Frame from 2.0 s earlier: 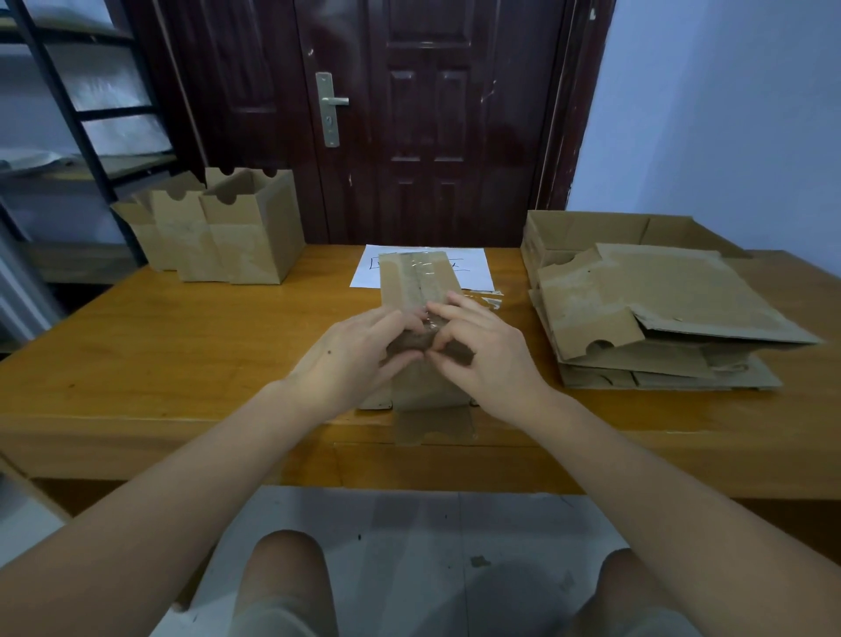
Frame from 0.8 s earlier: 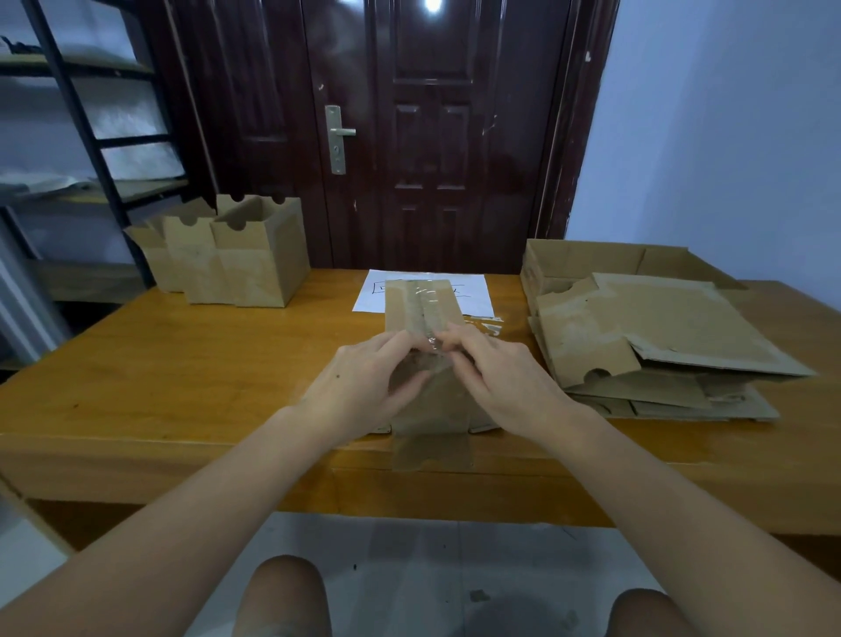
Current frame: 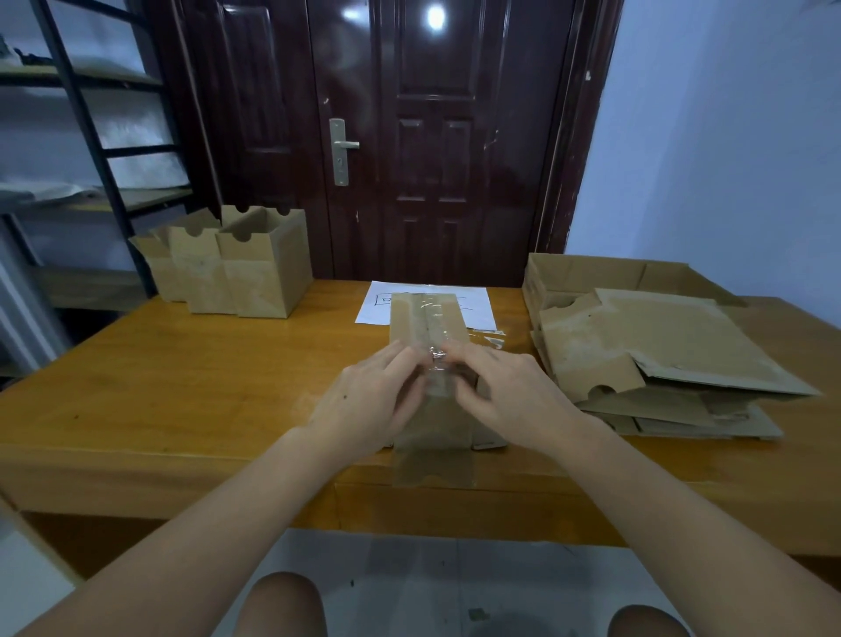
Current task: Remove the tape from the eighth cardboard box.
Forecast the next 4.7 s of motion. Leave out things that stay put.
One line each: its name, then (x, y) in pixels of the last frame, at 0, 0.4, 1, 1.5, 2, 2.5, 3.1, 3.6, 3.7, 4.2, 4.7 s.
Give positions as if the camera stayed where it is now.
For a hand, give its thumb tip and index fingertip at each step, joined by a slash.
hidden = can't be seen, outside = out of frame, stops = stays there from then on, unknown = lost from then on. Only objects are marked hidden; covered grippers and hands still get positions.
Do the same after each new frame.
cardboard box with yellow sticker: (432, 387) (430, 385) (432, 400) (436, 449) (442, 453) (445, 439) (443, 431) (446, 432) (446, 433) (444, 433) (446, 422)
strip of clear packing tape: (432, 331) (431, 341) (411, 334) (433, 372) (434, 405) (433, 389) (432, 383) (434, 383) (434, 386) (436, 388) (433, 380)
left hand: (425, 377)/(431, 368) (404, 381)/(411, 376) (361, 340)/(353, 344) (379, 329)/(395, 333) (430, 337)/(410, 350) (425, 317)/(412, 307) (419, 304)/(416, 315) (429, 308)/(419, 316) (434, 316)/(426, 301) (429, 311)/(417, 320) (423, 315)/(414, 324)
right hand: (451, 376)/(439, 352) (442, 401)/(439, 338) (392, 372)/(395, 339) (408, 312)/(408, 318) (416, 321)/(433, 349) (428, 304)/(426, 321) (448, 300)/(448, 300) (450, 319)/(440, 315) (452, 314)/(443, 319) (442, 328)/(441, 317) (445, 329)/(435, 305)

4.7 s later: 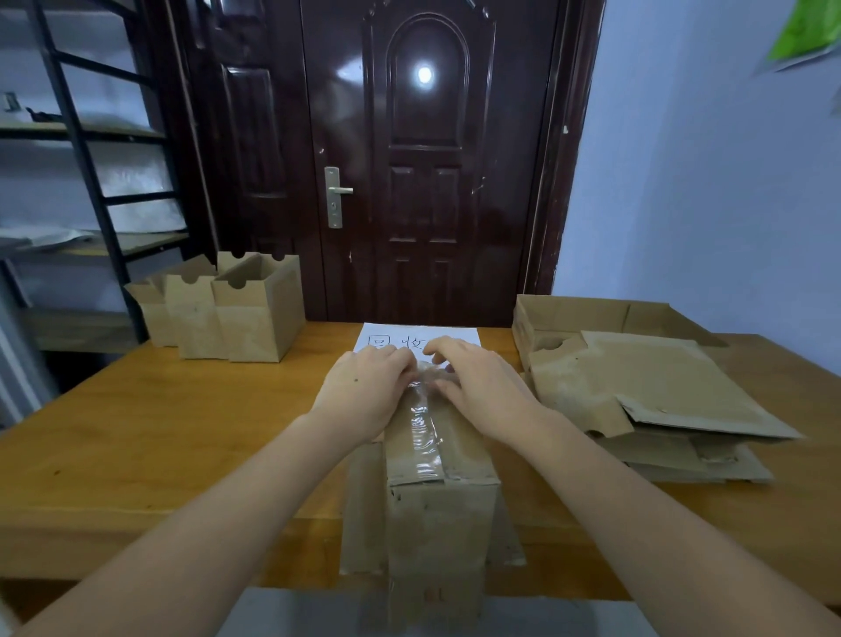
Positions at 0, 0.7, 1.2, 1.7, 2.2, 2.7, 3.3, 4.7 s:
cardboard box with yellow sticker: (438, 473) (431, 466) (431, 464) (436, 464) (425, 453) (420, 444) stops
strip of clear packing tape: (424, 428) (418, 421) (421, 421) (425, 410) (419, 405) (426, 389) (427, 402) (419, 427)
left hand: (414, 363)/(405, 371) (410, 361)/(405, 357) (415, 370)/(404, 373) (418, 380)/(404, 386) (407, 371)/(400, 388) (413, 383)/(407, 391) (420, 403)/(415, 403) (422, 442)/(418, 429)
right hand: (435, 377)/(425, 353) (429, 371)/(421, 355) (418, 385)/(423, 374) (413, 403)/(423, 377) (415, 400)/(421, 371) (412, 400)/(407, 375) (419, 406)/(421, 387) (428, 445)/(414, 408)

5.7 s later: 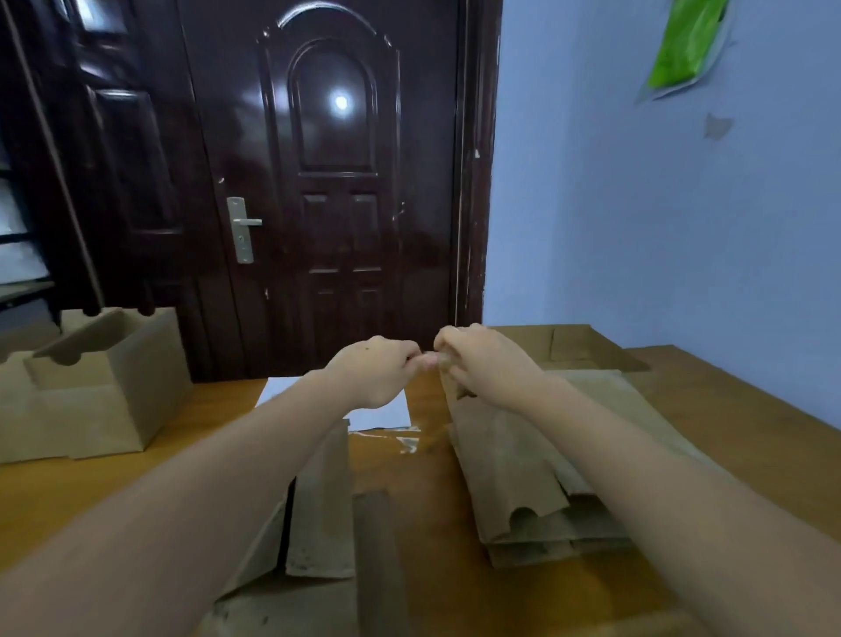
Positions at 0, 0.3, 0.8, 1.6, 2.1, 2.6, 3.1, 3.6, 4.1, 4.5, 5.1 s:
cardboard box with yellow sticker: (305, 545) (305, 545) (305, 545) (305, 545) (316, 553) (335, 567) (306, 578) (288, 601) (297, 585) (299, 588) (297, 567)
strip of clear packing tape: (438, 357) (472, 344) (469, 355) hidden hidden hidden hidden hidden hidden hidden hidden
left hand: (436, 353)/(410, 372) (419, 363)/(396, 368) (388, 380)/(369, 381) (324, 437)/(324, 407) (231, 525)/(300, 480) (289, 566)/(304, 490) (249, 577)/(227, 483) (188, 587)/(164, 540) (180, 521)/(203, 484) (203, 567)/(209, 473) (279, 517)/(209, 462)
right hand: (440, 359)/(440, 351) (488, 343)/(483, 342) (489, 351)/(489, 355) (378, 424)/(352, 390) (308, 584)/(285, 502) (365, 599)/(335, 526) (361, 532)/(376, 424) (417, 455)/(391, 463) (402, 465)/(381, 448) (378, 513)/(373, 441) (321, 505)/(361, 445)

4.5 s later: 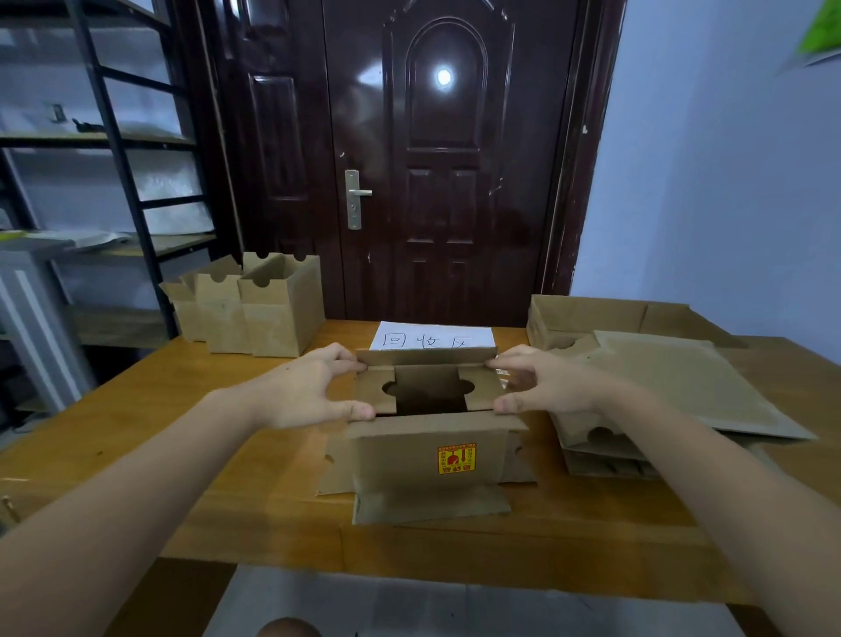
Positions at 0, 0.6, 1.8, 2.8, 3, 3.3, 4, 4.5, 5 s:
cardboard box with yellow sticker: (431, 440) (426, 433) (415, 422) (414, 390) (415, 412) (417, 449) (418, 454) (416, 451) (556, 350)
left hand: (378, 407)/(368, 363) (420, 392)/(365, 357) (295, 401)/(311, 405) (364, 365)/(347, 322) (364, 430)/(352, 350) (363, 478)/(362, 413) (363, 483)/(366, 411) (370, 480)/(359, 401) (501, 376)/(467, 307)
right hand: (489, 402)/(482, 361) (444, 394)/(471, 364) (497, 426)/(522, 362) (466, 376)/(503, 320) (471, 436)/(476, 359) (470, 462)/(470, 394) (472, 480)/(474, 400) (471, 477)/(475, 397) (610, 372)/(614, 304)

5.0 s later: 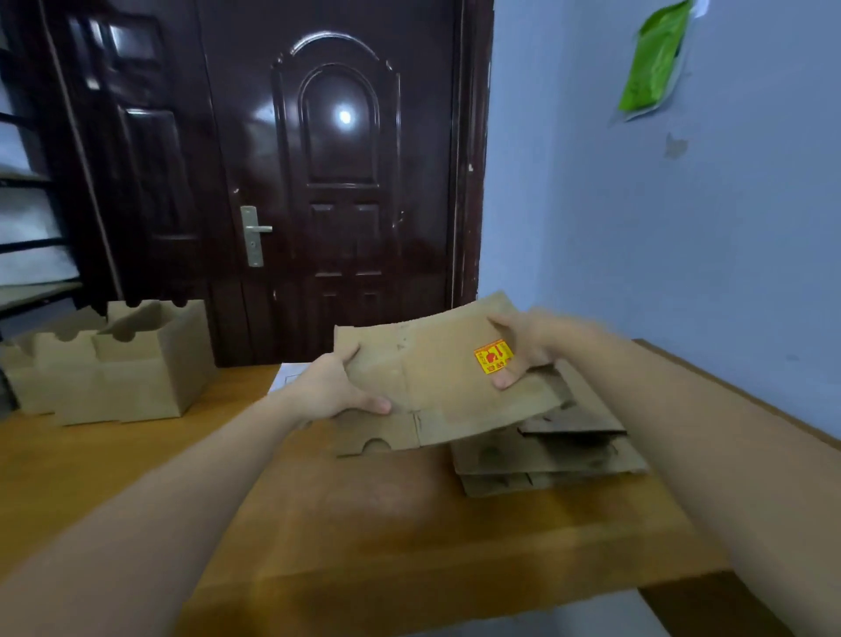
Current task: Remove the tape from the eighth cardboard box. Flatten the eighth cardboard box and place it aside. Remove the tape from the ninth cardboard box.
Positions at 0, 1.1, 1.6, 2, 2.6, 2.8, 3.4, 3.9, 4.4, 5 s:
cardboard box with yellow sticker: (440, 377) (530, 430) (526, 430) (517, 407) (539, 398) stops
plain cardboard box: (155, 361) (155, 361) (155, 361) (155, 361) (155, 361) (155, 361) (178, 370) (248, 411) (293, 424) (319, 431)
left hand: (391, 410)/(358, 342) (496, 445)/(467, 407) (498, 449)/(461, 405) (486, 411)/(466, 379) (220, 408)/(211, 376) (162, 389)/(151, 360) (150, 356)/(133, 326) (173, 419)/(194, 388) (301, 404)/(314, 392) (231, 363)/(227, 357)
right hand: (490, 392)/(493, 327) (579, 442)/(577, 406) (581, 445)/(575, 419) (519, 397)/(512, 376) (260, 396)/(258, 368) (200, 389)/(201, 360) (171, 339)/(169, 343) (272, 378)/(267, 382) (331, 433)/(361, 359) (345, 454)/(361, 390)

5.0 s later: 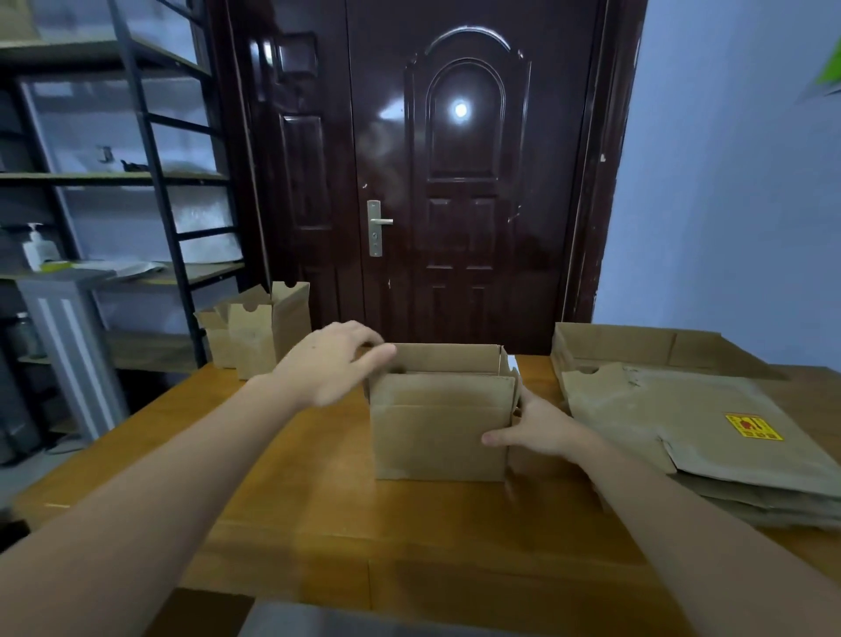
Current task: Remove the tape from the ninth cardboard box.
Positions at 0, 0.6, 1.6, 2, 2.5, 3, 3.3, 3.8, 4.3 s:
plain cardboard box: (440, 418) (441, 418) (440, 422) (444, 427) (443, 430) (443, 426) (440, 416) (442, 414) (433, 360)
left hand: (393, 346)/(382, 340) (411, 387)/(395, 342) (412, 426)/(393, 351) (411, 430)/(399, 363) (413, 430)/(397, 389) (419, 420)/(394, 360) (380, 409)/(356, 339) (394, 448)/(377, 422) (407, 402)/(367, 398)
right hand: (479, 445)/(491, 385) (482, 386)/(491, 339) (504, 418)/(497, 368) (512, 424)/(475, 369) (502, 418)/(477, 377) (494, 427)/(484, 359) (506, 411)/(517, 334) (496, 445)/(517, 406) (484, 416)/(488, 360)

